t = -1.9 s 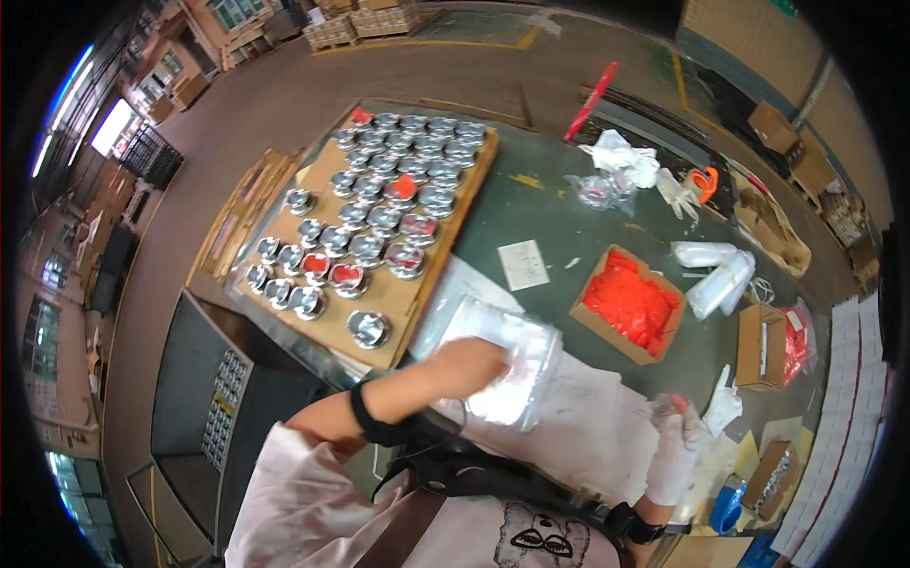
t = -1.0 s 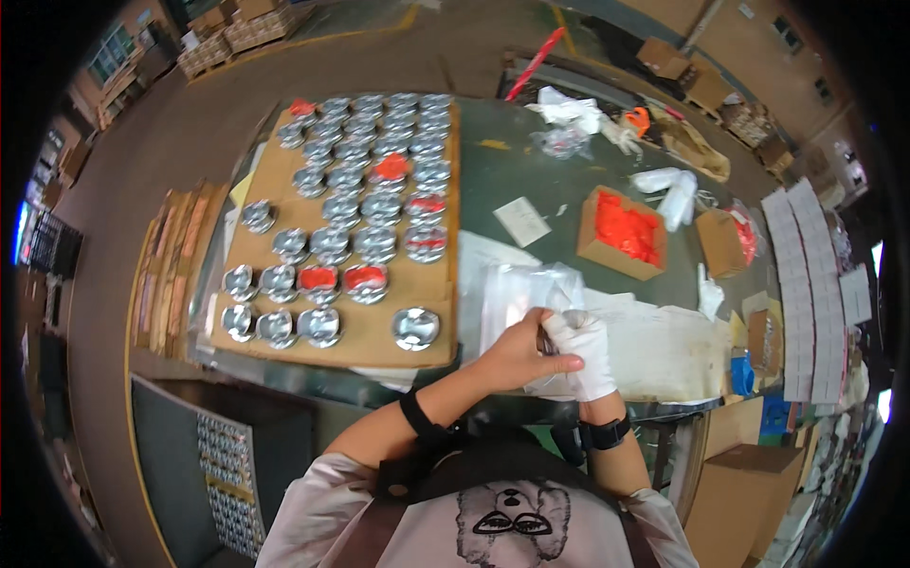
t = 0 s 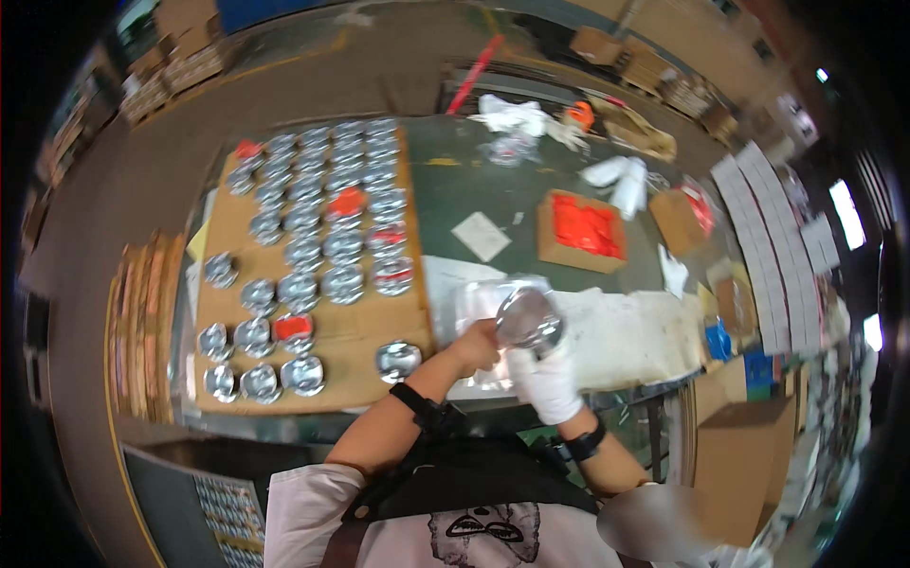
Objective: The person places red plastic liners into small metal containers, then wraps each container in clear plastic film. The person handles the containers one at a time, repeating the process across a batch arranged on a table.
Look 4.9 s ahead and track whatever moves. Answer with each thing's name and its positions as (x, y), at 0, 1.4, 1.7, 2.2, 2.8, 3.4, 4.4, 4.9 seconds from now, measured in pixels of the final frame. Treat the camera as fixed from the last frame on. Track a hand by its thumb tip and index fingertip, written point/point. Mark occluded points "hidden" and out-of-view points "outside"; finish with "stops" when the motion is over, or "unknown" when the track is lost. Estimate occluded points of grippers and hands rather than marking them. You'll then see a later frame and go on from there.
metal piston with red liner: (528, 321) (572, 310) (538, 169) stops
metal piston with red liner: (392, 275) (392, 275) (392, 275) (392, 275) (393, 277) (564, 352) (594, 335) (593, 335)
clear plastic bag: (505, 324) (563, 311) (533, 164) (532, 174) stops
clear plastic bag: hidden hidden (505, 333) (514, 326) (268, 295) (555, 340) (584, 332) (578, 335)
left hand: (496, 331)/(500, 327) (542, 326)/(534, 310) (524, 340)/(506, 343) (516, 317)/(510, 312) (304, 329)/(307, 317) (574, 332)/(572, 330) (594, 345)/(598, 330) (581, 333)/(583, 319)
right hand: (508, 348)/(524, 315) (575, 311)/(569, 305) (525, 176)/(524, 182) (529, 310)/(530, 316) (406, 276)/(410, 275) (559, 364)/(565, 342) (608, 349)/(603, 344) (604, 338)/(601, 337)

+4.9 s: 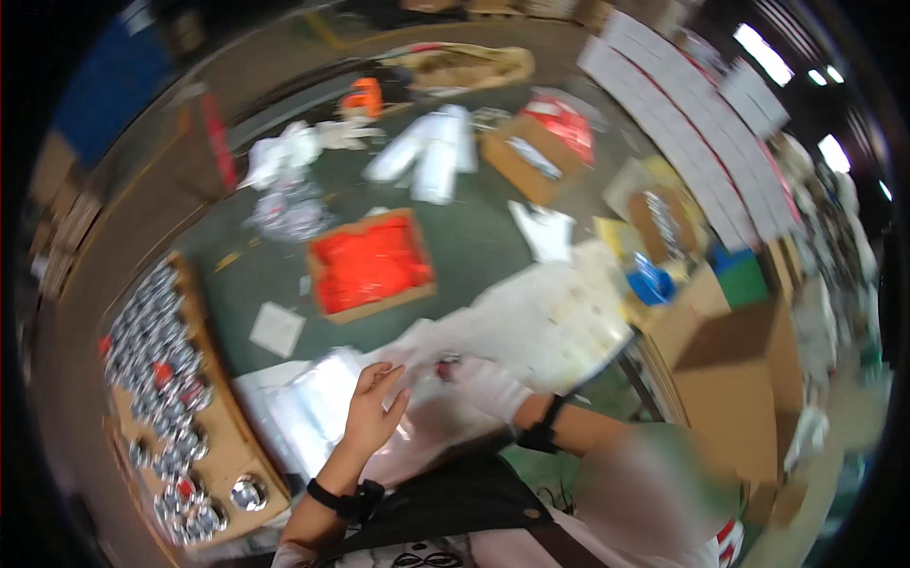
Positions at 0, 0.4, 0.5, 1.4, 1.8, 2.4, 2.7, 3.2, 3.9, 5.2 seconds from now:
metal piston with red liner: (451, 368) (291, 189) (297, 185) (304, 188) (304, 188) (304, 188) (304, 188) (304, 188) (304, 188) hidden
metal piston with red liner: (196, 395) (196, 395) (196, 395) (196, 395) (232, 399) (436, 375) (494, 364) (483, 350) (475, 364) hidden
clear plastic bag: (439, 369) (286, 195) (290, 191) (304, 188) (304, 188) (304, 188) (304, 188) (304, 188) (304, 188) hidden
clear plastic bag: hidden (336, 415) (336, 415) (188, 499) (236, 412) (432, 373) (484, 368) (475, 344) (472, 361) hidden
clear plastic bag: hidden hidden hidden hidden hidden hidden hidden hidden (325, 407) (214, 467)
left hand: (409, 396)/(407, 376) (369, 413)/(355, 422) (373, 406)/(359, 415) (191, 518)/(194, 507) (259, 428)/(260, 422) (471, 395)/(475, 380) (444, 337)/(455, 337) (474, 373)/(469, 357) (339, 408)/(335, 397) (221, 514)/(221, 496)
right hand: (456, 376)/(457, 372) (286, 196)/(294, 195) (297, 179)/(306, 181) (204, 412)/(209, 411) (230, 376)/(233, 367) (450, 367)/(456, 354) (505, 380)/(512, 352) (497, 360)/(494, 352) (489, 363)/(489, 350) (207, 483)/(217, 486)

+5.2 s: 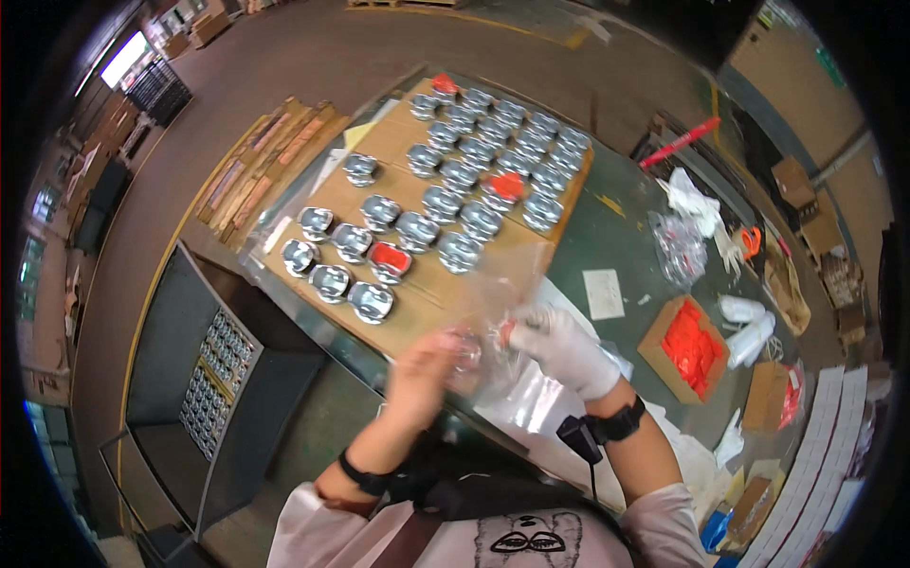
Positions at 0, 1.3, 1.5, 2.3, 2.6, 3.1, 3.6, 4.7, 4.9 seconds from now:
metal piston with red liner: (390, 261) (640, 457) (640, 439) (616, 447) (683, 323) hidden hidden (660, 282) (660, 282)
metal piston with red liner: (503, 189) (503, 189) (503, 189) (503, 189) (503, 189) (503, 189) (503, 189) (583, 430) (650, 446)
clear plastic bag: (493, 315) (647, 471) (653, 447) (620, 442) (688, 309) hidden hidden (658, 283) (658, 283)
clear plastic bag: hidden hidden hidden hidden (588, 393) (562, 391) (554, 302) (589, 406) (645, 439)
left hand: (450, 350)/(461, 336) (650, 496)/(649, 488) (673, 443)/(671, 443) (619, 467)/(630, 457) (591, 385)/(585, 374) (578, 396)/(569, 396) (529, 348)/(535, 336) (595, 415)/(597, 408) (641, 461)/(639, 458)
right hand: (503, 329)/(497, 338) (634, 464)/(630, 462) (648, 467)/(649, 462) (638, 467)/(638, 463) (704, 342)/(703, 332) (675, 297)/(682, 289) (562, 328)/(551, 333) (565, 434)/(582, 424) (627, 452)/(634, 441)

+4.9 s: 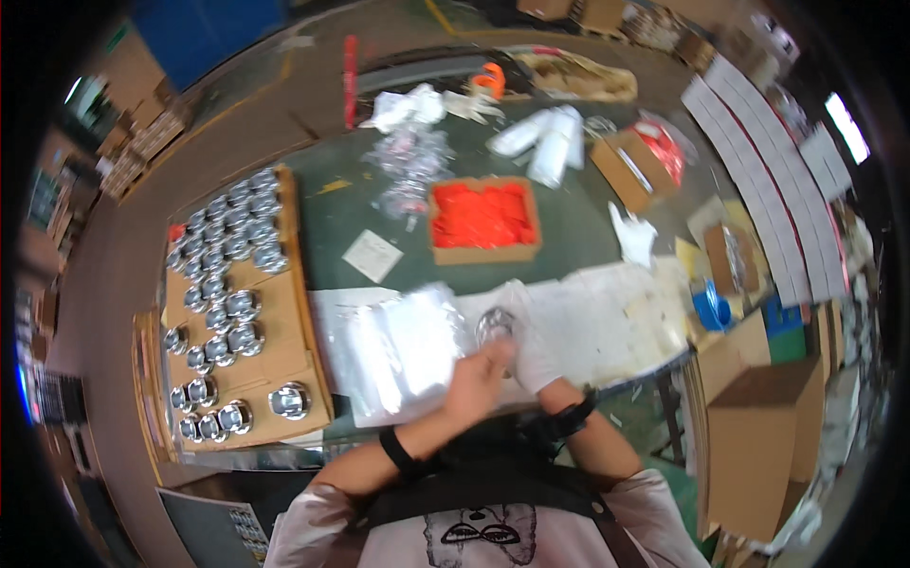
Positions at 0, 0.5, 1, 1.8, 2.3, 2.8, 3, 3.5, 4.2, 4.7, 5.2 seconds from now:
metal piston with red liner: (496, 328) (553, 330) (533, 332) hidden hidden hidden hidden hidden hidden hidden hidden
metal piston with red liner: (178, 234) (178, 234) (178, 234) (178, 234) (178, 234) (181, 236) (160, 211) (400, 300) (560, 335) (549, 333) (592, 247)
clear plastic bag: (496, 324) (548, 329) (518, 328) hidden hidden hidden hidden hidden hidden hidden hidden
clear plastic bag: hidden hidden hidden (390, 301) (137, 404) (180, 507) (157, 478) (416, 315) (567, 325) (548, 331) (582, 230)
left hand: (500, 348)/(505, 344) (536, 352)/(527, 342) (494, 330)/(485, 307) (399, 322)/(393, 318) (152, 441)/(152, 435) (188, 543)/(192, 542) (169, 511)/(172, 511) (442, 323)/(447, 318) (538, 300)/(544, 302) (545, 358)/(537, 347) (477, 317)/(466, 301)
right hand: (493, 349)/(496, 332) (561, 338)/(558, 329) (536, 322)/(530, 316) (403, 300)/(419, 294) (171, 237)/(184, 243) (189, 235)/(192, 228) (171, 219)/(176, 209) (408, 331)/(410, 302) (579, 347)/(595, 318) (558, 339)/(556, 330) (590, 245)/(592, 241)

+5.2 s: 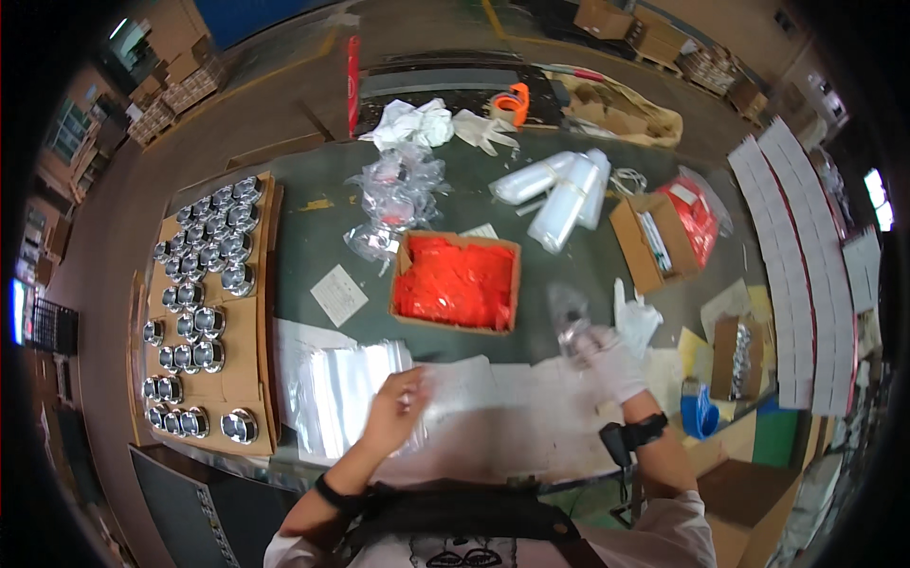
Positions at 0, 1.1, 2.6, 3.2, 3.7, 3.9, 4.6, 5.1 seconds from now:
metal piston with red liner: (577, 341) (438, 195) stops
clear plastic bag: (570, 321) (439, 198) stops
cardboard box of red liners: (456, 281) (462, 286) (337, 307) stops
bunch of red plastic liners: hidden hidden (376, 284) (350, 278) (358, 293) (352, 299) (337, 295) (335, 296)
left hand: (428, 395)/(422, 373) (362, 269)/(353, 259) (238, 483)/(248, 468) (308, 292)/(346, 296) (348, 285)/(357, 276) (337, 280)/(350, 273) (310, 276)/(345, 265) (318, 282)/(345, 268)
right hand: (574, 340)/(580, 333) (516, 284)/(526, 252) (384, 281)/(381, 267) (357, 285)/(370, 258) (354, 297)/(367, 273) (361, 296)/(372, 278) (349, 279)/(354, 267) (403, 252)/(380, 239)

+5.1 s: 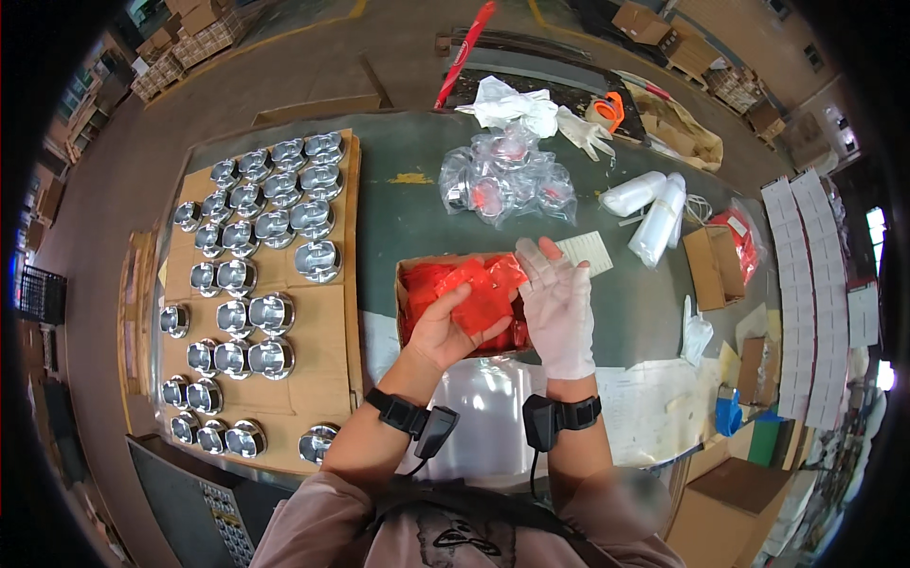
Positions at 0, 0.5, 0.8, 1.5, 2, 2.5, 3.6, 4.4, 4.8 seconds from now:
bunch of red plastic liners: (476, 295) (294, 368) (206, 468) (200, 477) (198, 467) (193, 475) (180, 464) (176, 445) (177, 435)
red plastic liner: (512, 273) (473, 347) (329, 434) (349, 436) (349, 436) (349, 436) hidden hidden hidden
red plastic liner: hidden hidden hidden (226, 449) hidden hidden hidden (194, 453) (194, 453)
red plastic liner: hidden hidden hidden hidden (229, 478) (208, 440) hidden (194, 444) hidden
red plastic liner: hidden hidden hidden hidden hidden hidden (186, 446) (166, 397) (166, 397)
left hand: (461, 279)/(483, 263) (310, 372)/(311, 333) (205, 465)/(205, 438) (207, 482)/(207, 456) (207, 472)/(205, 453) (194, 480)/(194, 458) (180, 460)/(182, 445) (180, 444)/(184, 433) (176, 436)/(181, 415)
right hand: (591, 265)/(545, 240) (486, 348)/(478, 331) (342, 444)/(347, 440) (254, 444)/(256, 438) (225, 472)/(223, 462) (212, 452)/(204, 429) (182, 459)/(186, 440) (200, 405)/(200, 396) (195, 438)/(201, 411)

